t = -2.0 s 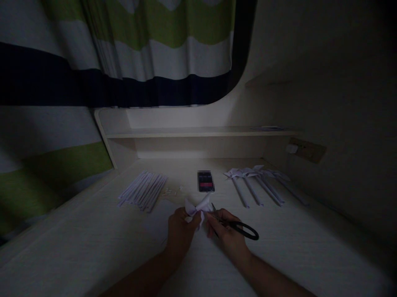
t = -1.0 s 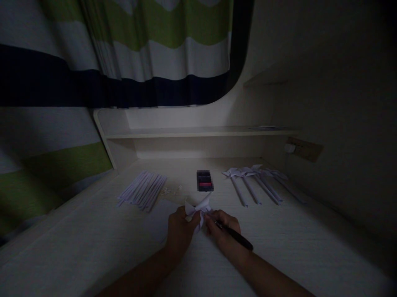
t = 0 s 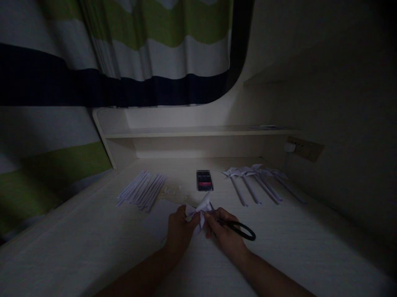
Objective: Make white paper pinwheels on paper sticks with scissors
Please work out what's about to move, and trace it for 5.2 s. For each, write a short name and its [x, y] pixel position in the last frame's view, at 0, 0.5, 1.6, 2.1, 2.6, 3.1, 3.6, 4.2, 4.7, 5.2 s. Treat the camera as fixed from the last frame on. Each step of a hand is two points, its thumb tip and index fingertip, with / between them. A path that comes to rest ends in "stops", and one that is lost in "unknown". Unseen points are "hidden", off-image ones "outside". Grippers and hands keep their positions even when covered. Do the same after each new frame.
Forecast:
white paper pinwheel head: [200, 209] [200, 207] [199, 209] [202, 210] [202, 210] [200, 208] [177, 193] [165, 189] [166, 188] [169, 190]
black-handled scissors: [227, 224] [225, 224] [227, 231] [225, 225] [225, 233] [224, 231] [218, 220] [206, 234] [196, 233] [198, 235]
left hand: [199, 212]/[198, 216] [198, 210]/[197, 209] [198, 212]/[199, 213] [198, 214]/[199, 214] [198, 215]/[198, 213] [196, 210]/[197, 209] [178, 193]/[177, 197] [166, 190]/[166, 194] [167, 190]/[166, 195] [168, 191]/[168, 197]
right hand: [207, 213]/[209, 224] [208, 210]/[208, 223] [205, 216]/[209, 227] [207, 212]/[209, 226] [206, 218]/[209, 229] [208, 218]/[210, 227] [216, 216]/[213, 214] [213, 227]/[204, 222] [207, 226]/[206, 229] [190, 201]/[186, 201]

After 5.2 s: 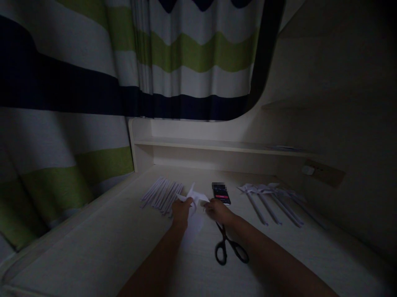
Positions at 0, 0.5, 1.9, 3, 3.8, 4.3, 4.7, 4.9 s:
white paper pinwheel head: [193, 197] [201, 200] [221, 215] [222, 218] stops
left hand: [192, 199]/[192, 204] [199, 201]/[199, 205] [222, 218]/[222, 219] [221, 221]/[221, 216] [220, 220]/[222, 217] [221, 221]/[223, 221] stops
right hand: [210, 211]/[205, 210] [223, 209]/[221, 210] [230, 220]/[226, 218] [230, 222]/[225, 222] [230, 222]/[224, 222] [230, 221]/[227, 224] [229, 220]/[228, 224] [230, 221]/[229, 226]

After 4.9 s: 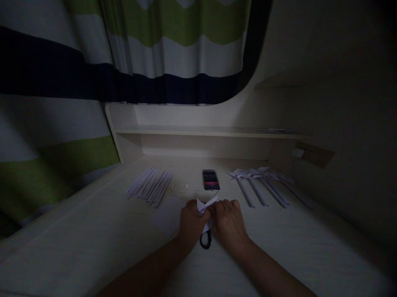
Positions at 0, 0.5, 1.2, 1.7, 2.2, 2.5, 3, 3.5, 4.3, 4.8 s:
right hand: [213, 208]/[213, 213] [214, 210]/[212, 213] [215, 209]/[212, 210] [213, 208]/[212, 212] [213, 209]/[211, 212] [213, 211]/[211, 213] [215, 209]/[213, 212] [213, 208]/[212, 211] [213, 208]/[210, 209] [213, 209]/[210, 204]

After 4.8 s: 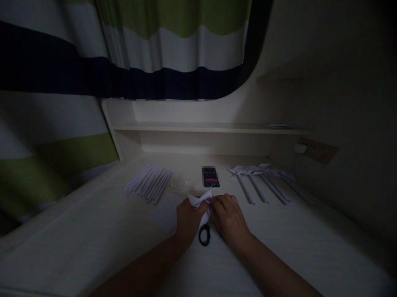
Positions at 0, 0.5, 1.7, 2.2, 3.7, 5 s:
right hand: [211, 207]/[208, 201] [212, 207]/[209, 207] [212, 208]/[209, 209] [213, 208]/[209, 211] [214, 209]/[210, 208] [212, 206]/[211, 206]

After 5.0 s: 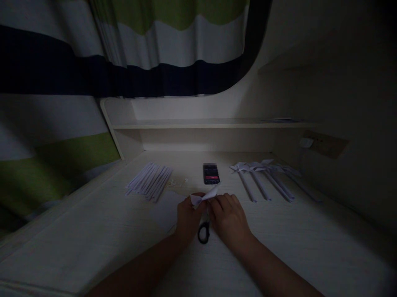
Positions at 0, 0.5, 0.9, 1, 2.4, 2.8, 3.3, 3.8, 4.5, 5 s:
left hand: [205, 201]/[208, 198] [207, 203]/[210, 198] [207, 203]/[209, 198] [207, 203]/[210, 198] [205, 200]/[203, 195] [210, 203]/[208, 198] [208, 201]/[202, 187] [211, 206]/[205, 188] [210, 206]/[202, 194] [208, 201]/[206, 199]
right hand: [210, 204]/[209, 204] [211, 205]/[209, 208] [210, 204]/[208, 209] [210, 204]/[208, 209] [212, 200]/[213, 197] [214, 200]/[212, 198] [217, 197]/[215, 196] [218, 194]/[212, 198] [216, 201]/[213, 190] [217, 203]/[214, 192]

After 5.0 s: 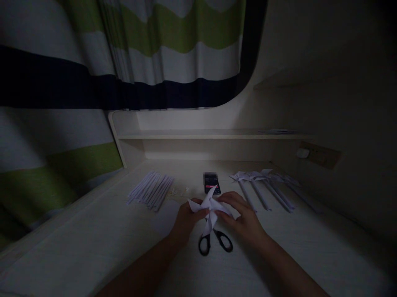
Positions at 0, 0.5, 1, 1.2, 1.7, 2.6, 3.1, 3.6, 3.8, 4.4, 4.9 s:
white paper pinwheel head: [211, 206] [207, 213] [206, 212] [206, 211] [207, 208] [217, 204] [220, 201] [227, 200] [237, 191] [241, 193] [241, 193]
rolled white paper stick: hidden hidden hidden hidden hidden hidden [160, 190] [177, 181] [198, 190] [201, 198] [203, 222]
left hand: [209, 211]/[207, 208] [211, 214]/[212, 214] [210, 214]/[210, 215] [210, 213]/[210, 214] [209, 211]/[209, 211] [192, 198]/[192, 190] [161, 199]/[162, 200] [176, 189]/[180, 191] [196, 199]/[201, 198] [200, 199]/[206, 200] [210, 216]/[215, 205]
right hand: [218, 213]/[215, 201] [214, 216]/[211, 216] [213, 216]/[209, 215] [212, 217]/[208, 216] [212, 214]/[209, 209] [224, 204]/[222, 202] [227, 201]/[225, 202] [230, 197]/[229, 197] [239, 192]/[236, 191] [241, 192]/[236, 189] [242, 194]/[238, 190]

